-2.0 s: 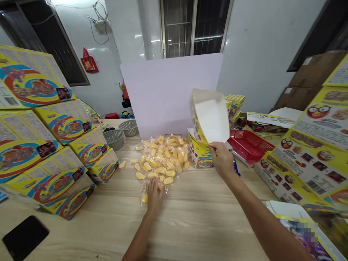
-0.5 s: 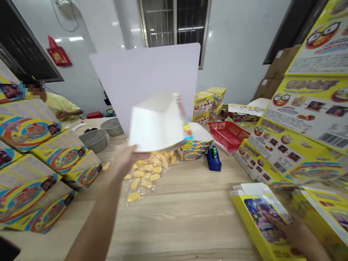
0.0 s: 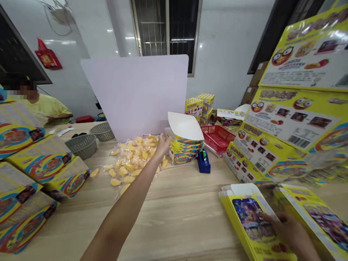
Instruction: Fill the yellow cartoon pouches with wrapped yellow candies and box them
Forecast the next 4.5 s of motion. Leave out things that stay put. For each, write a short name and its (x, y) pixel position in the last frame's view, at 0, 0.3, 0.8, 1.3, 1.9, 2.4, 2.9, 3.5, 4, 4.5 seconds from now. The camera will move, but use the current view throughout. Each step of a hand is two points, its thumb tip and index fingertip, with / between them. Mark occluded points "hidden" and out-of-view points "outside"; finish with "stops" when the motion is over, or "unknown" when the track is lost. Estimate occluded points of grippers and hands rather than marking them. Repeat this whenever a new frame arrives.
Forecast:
yellow cartoon pouch: (254, 223) (268, 226) (160, 222) (152, 229) (154, 254) outside (156, 260) (149, 242) (136, 248) (132, 256)
left hand: (171, 137)/(165, 134) (160, 168)/(159, 164) (170, 208)/(166, 211) (158, 213)/(159, 215) (151, 221)/(154, 218) (159, 227)/(162, 223) (156, 228)/(160, 213) (142, 209)/(144, 207) (133, 212)/(135, 211) (141, 209)/(144, 210)
right hand: (259, 212)/(269, 219) (282, 212)/(287, 218) (173, 225)/(167, 211) (159, 232)/(161, 222) (173, 208)/(173, 211) (168, 215)/(170, 213) (176, 218)/(167, 217) (199, 174)/(196, 172) (207, 164)/(207, 164) (188, 176)/(187, 177)

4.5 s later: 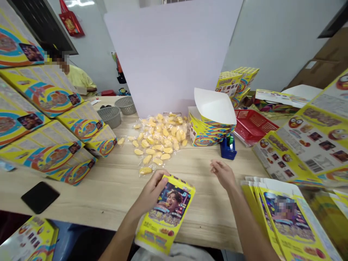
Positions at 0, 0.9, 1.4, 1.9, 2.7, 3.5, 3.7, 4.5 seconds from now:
yellow cartoon pouch: (166, 213) (184, 196) (159, 210) (125, 202) stops
yellow cartoon pouch: (288, 220) (288, 220) (233, 210) (186, 202) (179, 207) (180, 222) (183, 226) (180, 220)
left hand: (168, 177)/(170, 179) (178, 225)/(182, 224) (179, 222)/(179, 202) (168, 195)/(172, 184) (174, 190)/(168, 174) (175, 194)/(178, 188) (179, 203)/(181, 193) (170, 192)/(173, 188)
right hand: (212, 157)/(210, 158) (231, 180)/(231, 171) unknown

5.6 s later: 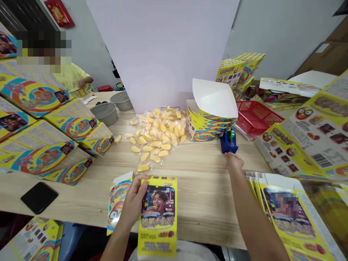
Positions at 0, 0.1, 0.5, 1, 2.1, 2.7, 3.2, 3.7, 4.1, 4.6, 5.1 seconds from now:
yellow cartoon pouch: (158, 216) (159, 218) (155, 227) (185, 209) (166, 223) stops
handful of wrapped yellow candies: hidden hidden hidden hidden (175, 169) (198, 185) (200, 200) (189, 197) (208, 235) (210, 233) (207, 215)
wrapped yellow candy: hidden hidden hidden hidden (172, 172) (161, 184) (149, 193) (181, 193) (194, 220) (201, 219) (201, 204)
wrapped yellow candy: hidden hidden hidden hidden hidden hidden hidden hidden (166, 153) (163, 169) (165, 192)
left hand: (148, 182)/(148, 181) (150, 179)/(151, 179) (171, 190)/(175, 191) (180, 232)/(180, 230) (169, 164)/(174, 166) (162, 187)/(167, 185) (145, 187)/(161, 193) (168, 170)/(179, 169) (176, 154)/(175, 148) (155, 156)/(173, 168) (171, 188)/(175, 191)
right hand: (227, 148)/(227, 148) (223, 150)/(221, 150) (183, 202)/(168, 172) (185, 184)/(177, 174) (185, 177)/(183, 165) (191, 176)/(191, 186) (191, 194)/(190, 184) (200, 185)/(188, 173) (235, 239)/(198, 199) (210, 244)/(193, 196) (206, 209)/(201, 185)

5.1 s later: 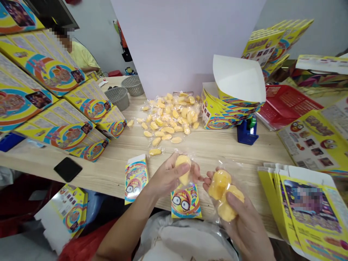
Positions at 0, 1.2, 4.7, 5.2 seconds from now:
handful of wrapped yellow candies: (226, 194) (236, 211) hidden hidden
wrapped yellow candy: (183, 168) (184, 186) (127, 101) hidden
left hand: (190, 164)/(192, 168) (186, 180)/(193, 177) (125, 91)/(126, 93) (157, 112)/(156, 112)
right hand: (225, 188)/(219, 167) (242, 207)/(225, 191) unknown

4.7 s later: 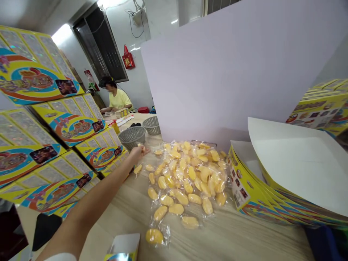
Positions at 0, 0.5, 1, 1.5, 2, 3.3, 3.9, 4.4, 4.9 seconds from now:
wrapped yellow candy: hidden hidden (196, 242) outside hidden hidden hidden hidden hidden
wrapped yellow candy: hidden hidden hidden hidden (207, 205) outside hidden outside hidden
wrapped yellow candy: hidden hidden hidden hidden hidden (203, 253) (203, 253) (203, 253) (203, 210)
left hand: (142, 138)/(143, 139) (171, 172)/(169, 172) (206, 233)/(206, 230) outside (223, 214)/(209, 197) outside unknown

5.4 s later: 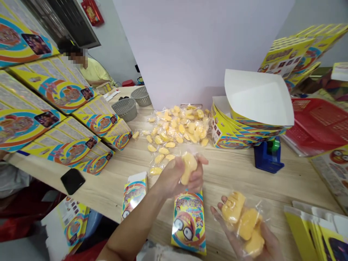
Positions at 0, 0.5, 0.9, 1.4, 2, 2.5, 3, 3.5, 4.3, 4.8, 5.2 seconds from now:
yellow cartoon pouch: (189, 220) (189, 220) (189, 220) (189, 220) (189, 220) (189, 224) (189, 225) (185, 214) (184, 223) (183, 227) (183, 227)
handful of wrapped yellow candies: (245, 223) (235, 223) (226, 224) (227, 226) (216, 214) (218, 215) (233, 214) (222, 210) (223, 213) (217, 210) (222, 205)
wrapped yellow candy: (188, 166) (192, 177) (201, 195) hidden hidden hidden hidden hidden hidden hidden hidden
left hand: (178, 153)/(206, 162) (182, 168)/(202, 181) (197, 182)/(209, 183) (185, 183)/(192, 177) (201, 191)/(206, 193) (203, 187)/(205, 186) (199, 196)/(187, 197) (202, 188)/(205, 179) (202, 191)/(202, 191) (211, 205)/(203, 192) (199, 187)/(196, 173)

